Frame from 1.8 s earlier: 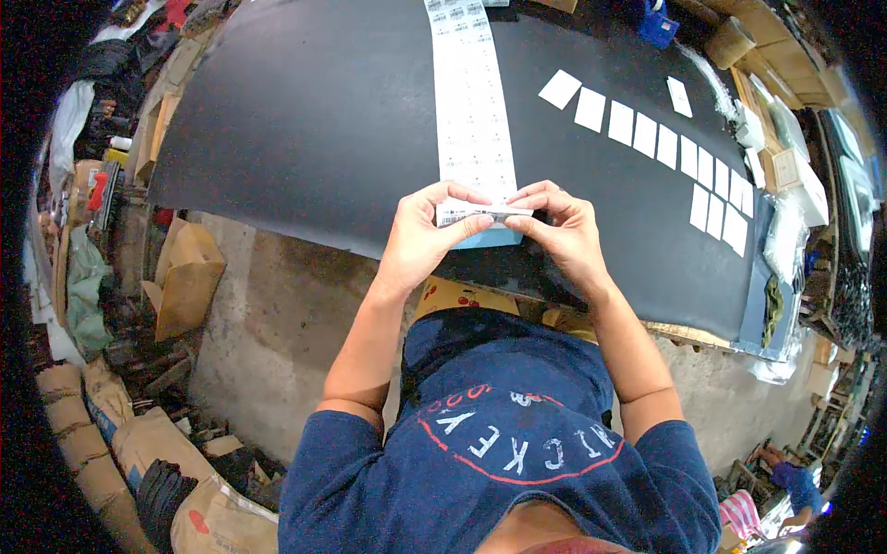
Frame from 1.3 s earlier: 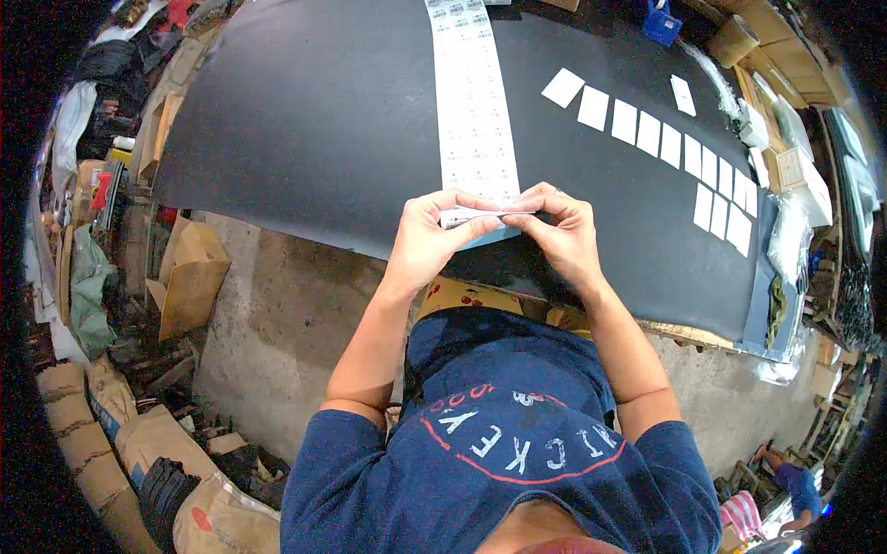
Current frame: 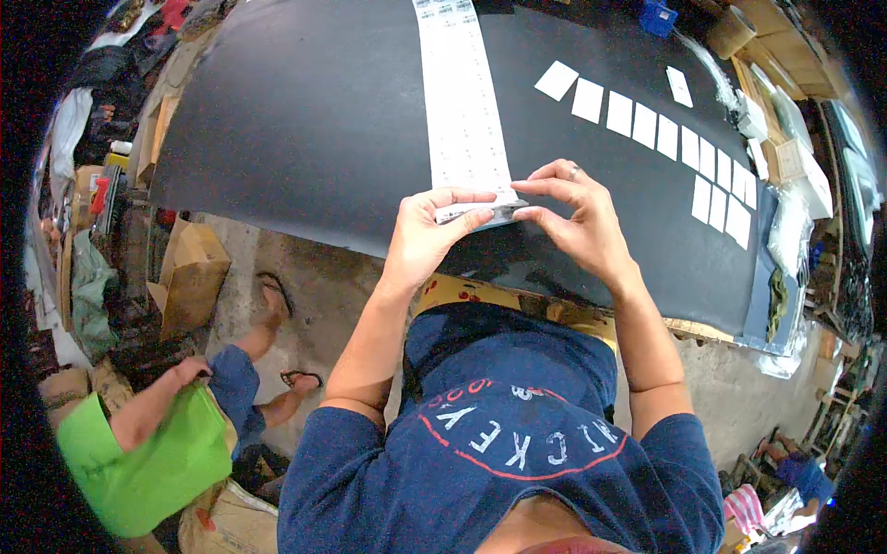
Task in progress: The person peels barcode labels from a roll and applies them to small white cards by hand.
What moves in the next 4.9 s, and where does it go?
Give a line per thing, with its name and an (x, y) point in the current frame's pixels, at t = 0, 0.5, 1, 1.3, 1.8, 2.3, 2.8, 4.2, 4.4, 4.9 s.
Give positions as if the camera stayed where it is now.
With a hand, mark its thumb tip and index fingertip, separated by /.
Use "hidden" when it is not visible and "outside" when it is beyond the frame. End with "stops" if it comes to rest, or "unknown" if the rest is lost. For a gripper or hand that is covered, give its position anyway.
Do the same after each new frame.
long strip of barcode labels on blue backing: (463, 105) (466, 110) (464, 110) (463, 111) (456, 110) (439, 90) (437, 79) stops
single barcode label: hidden hidden (517, 221) (520, 222) (522, 220) (567, 130) (558, 55) (558, 74) stops
left hand: (488, 214)/(492, 199) (501, 218)/(502, 200) (503, 228)/(503, 197) (504, 238)/(503, 200) (501, 236)/(498, 194) (487, 232)/(482, 193) stops
right hand: (526, 215)/(521, 190) (528, 215)/(525, 205) (533, 221)/(527, 212) (535, 222)/(528, 214) (536, 233)/(528, 223) (581, 124)/(578, 116) (560, 52)/(560, 50) (557, 70)/(560, 68) stops

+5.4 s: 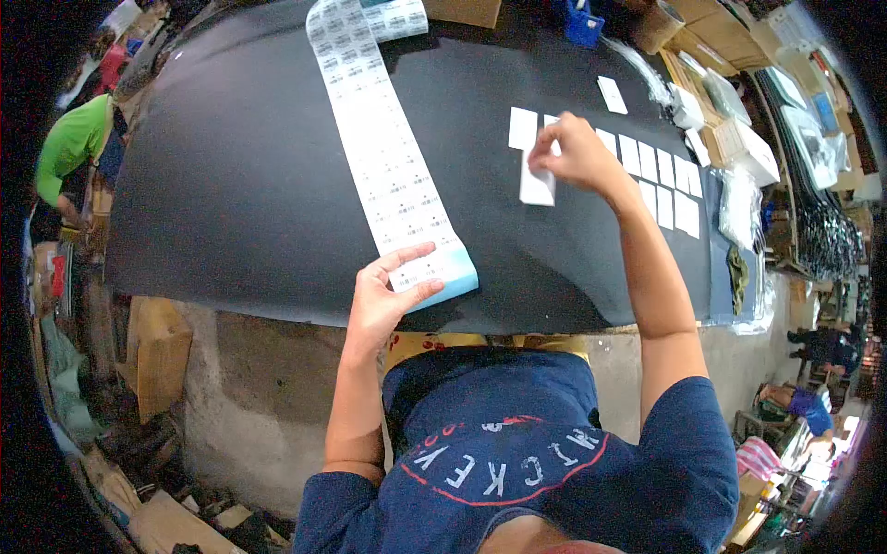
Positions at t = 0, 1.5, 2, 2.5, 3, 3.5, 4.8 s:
long strip of barcode labels on blue backing: (380, 145) (420, 134) (422, 129) (449, 137) (410, 147) (410, 141) (410, 139)
small white card: (538, 179) (593, 245) (597, 250) (589, 243) (585, 230) stops
single barcode label: (538, 172) (597, 242) (594, 241) (592, 239) (588, 229) hidden hidden
right hand: (538, 164)/(540, 163) (583, 239)/(592, 210) (587, 242)/(597, 227) (584, 230)/(595, 227) (616, 219)/(623, 196) (568, 267)/(587, 211) (572, 264)/(587, 215)

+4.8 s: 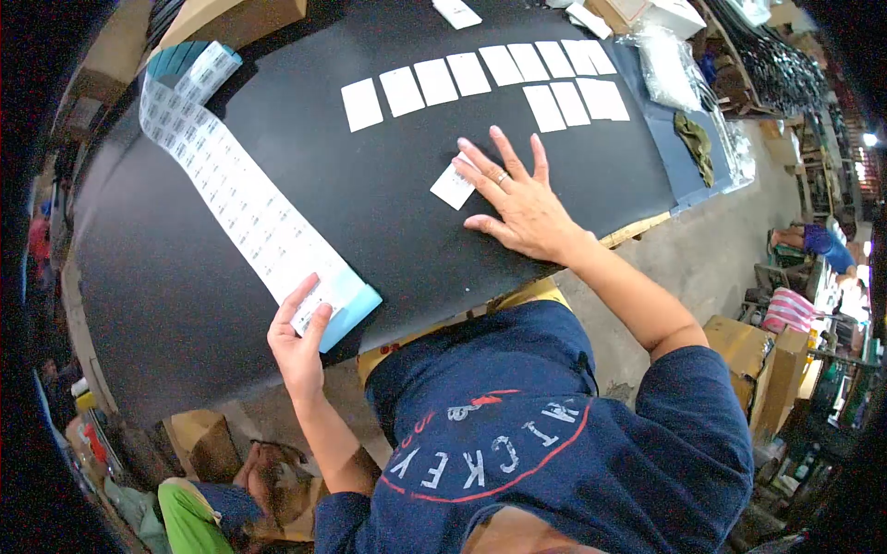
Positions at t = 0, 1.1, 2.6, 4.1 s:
long strip of barcode labels on blue backing: (243, 197) (187, 222) (204, 236) (193, 265)
small white card: (459, 180) outside (437, 20) (437, 20)
left hand: (329, 304)/(312, 277) (295, 266)/(240, 245) (325, 317)/(261, 256) (313, 300)/(289, 283)
right hand: (467, 223)/(461, 162) outside (346, 246)/(326, 203) (333, 258)/(303, 220)

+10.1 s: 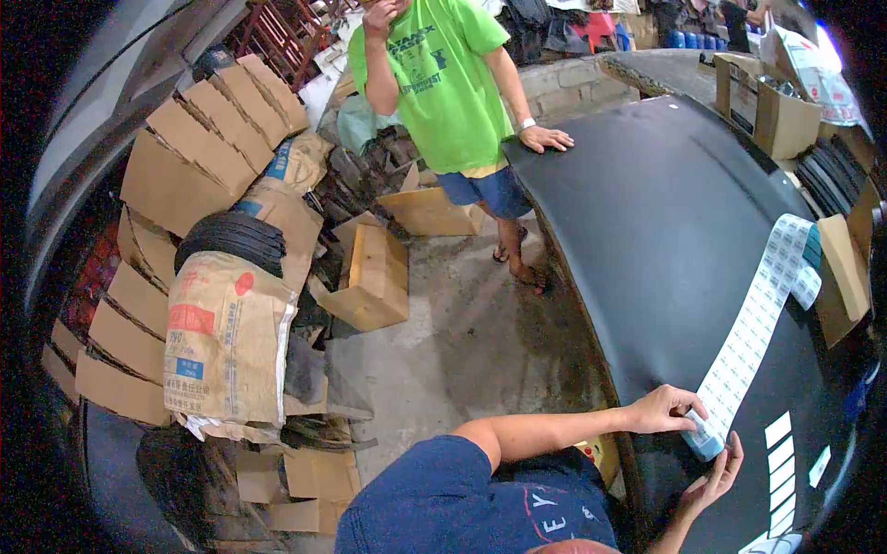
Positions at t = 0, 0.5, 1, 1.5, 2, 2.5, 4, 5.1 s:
long strip of barcode labels on blue backing: (748, 334) (746, 334) (748, 334) (745, 336) (744, 337) (749, 333) (770, 369) (769, 372)
right hand: (725, 453)/(735, 435) (721, 451)/(733, 432) (710, 448)/(724, 435) (704, 449)/(718, 437) (702, 447)/(720, 433) (699, 448)/(722, 435) (705, 451)/(736, 433) (736, 517)/(748, 510)

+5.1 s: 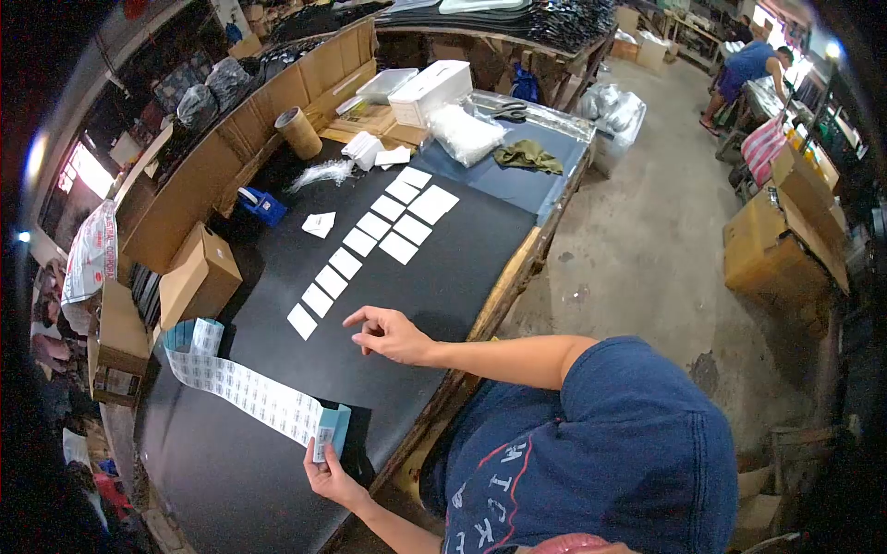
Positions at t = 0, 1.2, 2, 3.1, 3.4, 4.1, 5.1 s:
long strip of barcode labels on blue backing: (249, 392) (248, 413) (267, 422) (246, 397) (243, 395) (250, 397) (248, 417)
left hand: (324, 446)/(311, 440) (324, 451)/(302, 441) (336, 445)/(321, 435) (304, 418)/(297, 413) (298, 410)/(293, 407) (304, 409)/(300, 407) (315, 408)/(311, 409)
right hand: (354, 337)/(347, 324) (320, 146)/(321, 121) (358, 401)/(338, 373) (309, 409)/(303, 404) (300, 402)/(300, 400) (306, 400)/(307, 397) (309, 395)/(293, 397)

